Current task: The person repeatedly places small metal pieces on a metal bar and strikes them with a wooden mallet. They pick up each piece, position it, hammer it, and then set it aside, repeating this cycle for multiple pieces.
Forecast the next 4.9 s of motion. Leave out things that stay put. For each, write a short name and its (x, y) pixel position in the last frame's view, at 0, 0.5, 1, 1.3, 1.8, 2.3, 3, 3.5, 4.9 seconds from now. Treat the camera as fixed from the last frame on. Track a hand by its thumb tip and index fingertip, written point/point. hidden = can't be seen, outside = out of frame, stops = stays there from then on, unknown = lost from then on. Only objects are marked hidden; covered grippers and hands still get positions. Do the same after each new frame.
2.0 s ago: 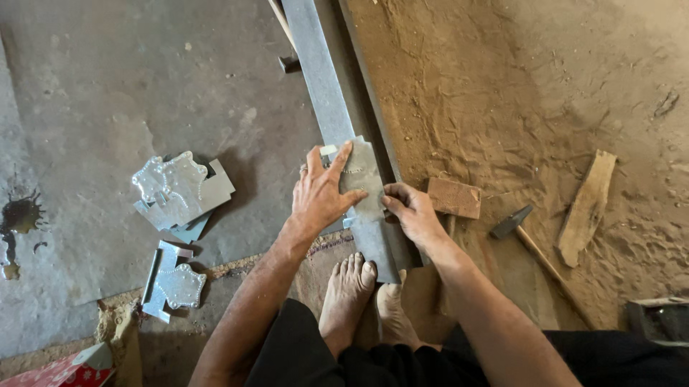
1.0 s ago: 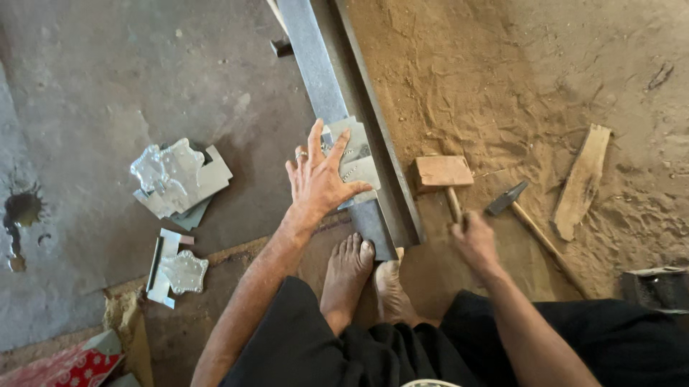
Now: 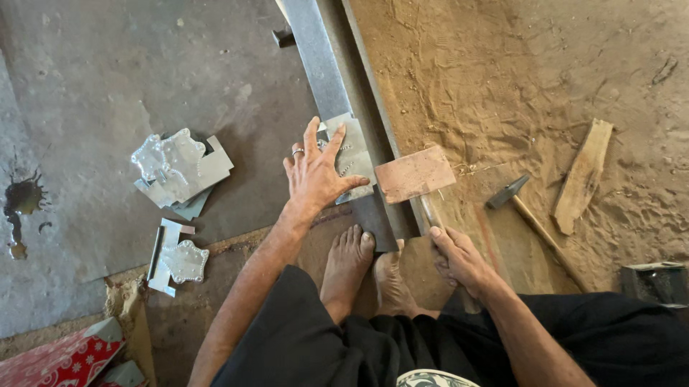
wooden mallet: (416, 177) (489, 173) (416, 168) (451, 128) (476, 99) (429, 86) (496, 139) (476, 131) (410, 164)
right hand: (435, 231)/(435, 249) (465, 225)/(463, 226) (436, 224)/(440, 236) (451, 194)/(447, 209) (430, 158)/(435, 173) (430, 158)/(428, 169) (464, 203)/(457, 219) (450, 192)/(446, 193) (448, 223)/(452, 214)

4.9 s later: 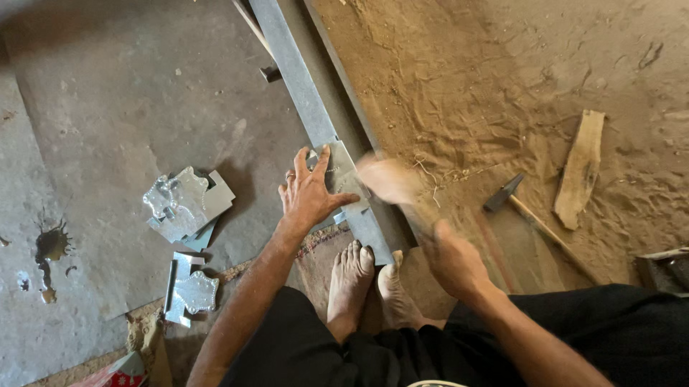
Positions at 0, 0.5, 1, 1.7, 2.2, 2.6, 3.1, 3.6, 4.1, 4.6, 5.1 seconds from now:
wooden mallet: (390, 181) (424, 154) (439, 93) (385, 114) (548, 114) (589, 115) (394, 116) (543, 97) (424, 171) (458, 179) (453, 180)
notched sheet metal piece: (339, 182) (338, 178) (339, 180) (338, 178) (340, 176) (340, 173) (340, 174) (341, 171) (339, 176) (173, 280) (186, 297)
left hand: (358, 202)/(325, 147) (356, 202)/(325, 146) (357, 203)/(328, 147) (356, 201)/(329, 141) (357, 200)/(326, 142) (355, 202)/(328, 142) (355, 199)/(329, 137) (355, 198)/(329, 136) (351, 197)/(322, 138) (194, 293)/(185, 279) (193, 206)/(161, 175)
right hand: (435, 232)/(438, 222) (441, 221)/(444, 223) (434, 186)/(435, 196) (409, 179)/(418, 185) (479, 204)/(463, 219) (475, 192)/(463, 204) (423, 160)/(419, 176) (462, 172)/(448, 182) (442, 218)/(439, 233) (455, 221)/(472, 221) (455, 214)/(465, 213)

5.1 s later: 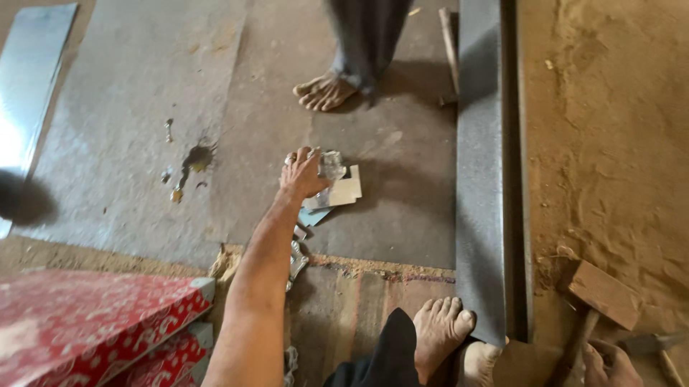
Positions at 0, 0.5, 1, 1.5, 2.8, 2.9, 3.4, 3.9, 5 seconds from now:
wooden mallet: (603, 297) (607, 296) (629, 296) (629, 296) (573, 296) (581, 297) outside (591, 277) (679, 174)
notched sheet metal piece: (333, 181) (335, 181) (495, 265) (488, 233) (485, 240) (486, 240) (486, 236) (487, 240) (488, 242)
left hand: (329, 185)/(320, 146) (355, 199)/(360, 187) (473, 273)/(469, 272) (497, 262)/(502, 201) (493, 281)/(493, 215) (495, 283)/(495, 216) (496, 277)/(497, 212) stops
right hand: (586, 334)/(596, 340) (604, 326)/(594, 327) (533, 275)/(520, 264) (514, 249)/(510, 238) (567, 369)/(556, 386) (570, 365)/(557, 384) (601, 376)/(607, 368) (572, 358)/(577, 360) (631, 294)/(637, 287)

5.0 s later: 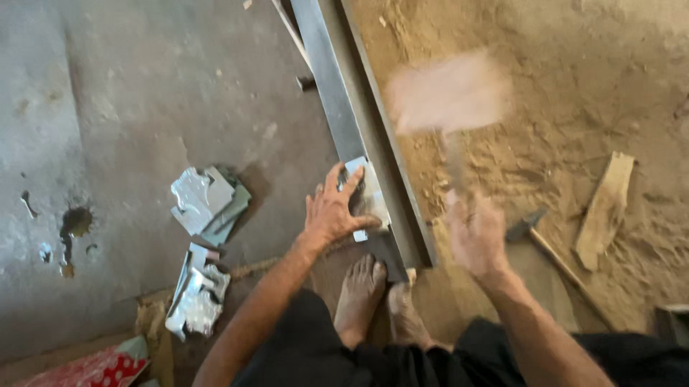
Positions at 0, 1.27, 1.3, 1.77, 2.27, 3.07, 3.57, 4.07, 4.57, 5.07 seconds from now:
wooden mallet: (448, 99) (554, 119) (577, 128) (432, 156) (553, 150) (516, 144) (459, 166) (461, 178) (465, 171) (403, 155)
right hand: (461, 202)/(466, 194) (485, 192)/(473, 210) (491, 192)/(477, 209) (496, 203)/(482, 220) (500, 225)/(484, 238) (460, 238)/(457, 248) (483, 249)/(491, 250) (467, 255)/(467, 262) (448, 234)/(451, 236) (438, 224)/(441, 229)

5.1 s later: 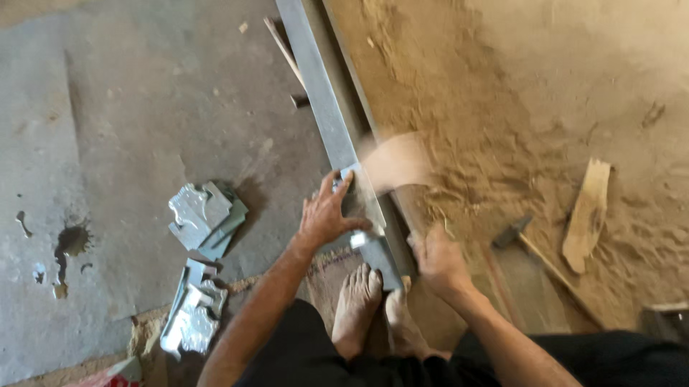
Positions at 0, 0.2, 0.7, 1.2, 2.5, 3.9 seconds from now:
wooden mallet: (394, 164) (432, 161) (509, 114) (589, 95) (428, 148) (413, 179)
right hand: (431, 230)/(434, 235) (444, 236)/(445, 243) (474, 228)/(467, 240) (506, 232)/(485, 245) (485, 195)/(467, 213) (463, 221)/(451, 242)

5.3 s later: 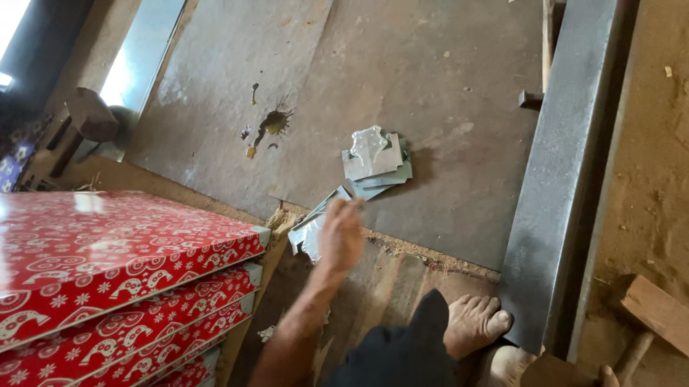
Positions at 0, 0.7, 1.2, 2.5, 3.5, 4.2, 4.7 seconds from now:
wooden mallet: (657, 315) (650, 311) (652, 307) (687, 311) (660, 305) (625, 306) (656, 293)
notched sheet metal piece: (371, 154) (371, 154) (372, 154) (540, 238) (543, 237) (541, 240) (538, 240)
left hand: (357, 221)/(367, 207) (366, 152)/(350, 120) (372, 150)/(371, 133) (554, 271)/(571, 202) (549, 278)/(558, 212) stops
right hand: (621, 332)/(606, 345) (501, 302)/(502, 314) (533, 307)/(535, 313) (562, 263)/(574, 261) outside (607, 382)/outside (613, 374)/(612, 371)

